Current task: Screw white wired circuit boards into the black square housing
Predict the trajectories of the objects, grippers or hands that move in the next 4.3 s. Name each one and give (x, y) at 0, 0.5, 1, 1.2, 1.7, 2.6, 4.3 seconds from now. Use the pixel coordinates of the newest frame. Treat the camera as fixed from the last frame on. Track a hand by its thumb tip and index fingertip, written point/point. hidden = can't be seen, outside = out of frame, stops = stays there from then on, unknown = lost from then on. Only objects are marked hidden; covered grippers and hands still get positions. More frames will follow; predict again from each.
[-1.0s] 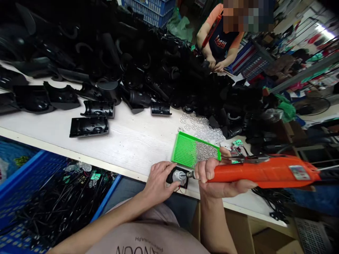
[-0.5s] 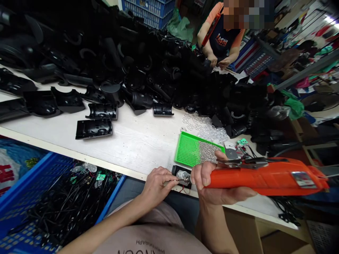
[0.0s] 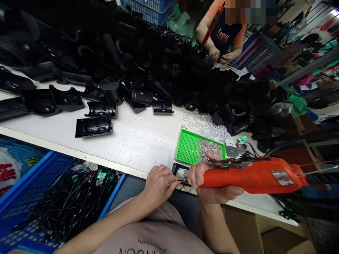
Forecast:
orange electric screwdriver: (249, 176) (253, 183) (228, 173) (223, 174) (231, 167) (254, 180) (223, 183)
left hand: (178, 181)/(179, 181) (180, 184)/(181, 182) (179, 178)/(181, 165) (178, 177)/(181, 165) (179, 177)/(181, 165) (179, 180)/(182, 180) (181, 180)/(181, 165)
right hand: (247, 193)/(210, 155) (251, 202)/(212, 161) (220, 185)/(199, 156) (211, 184)/(196, 158) (223, 178)/(202, 153) (252, 195)/(216, 159) (215, 180)/(197, 158)

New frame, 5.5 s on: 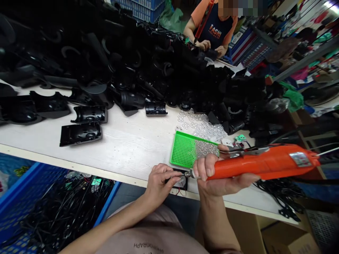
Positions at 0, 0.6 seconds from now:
orange electric screwdriver: (257, 164) (261, 187)
left hand: (180, 177)/(181, 173) (180, 183)/(176, 183)
right hand: (268, 177)/(224, 148) (256, 203)/(216, 164)

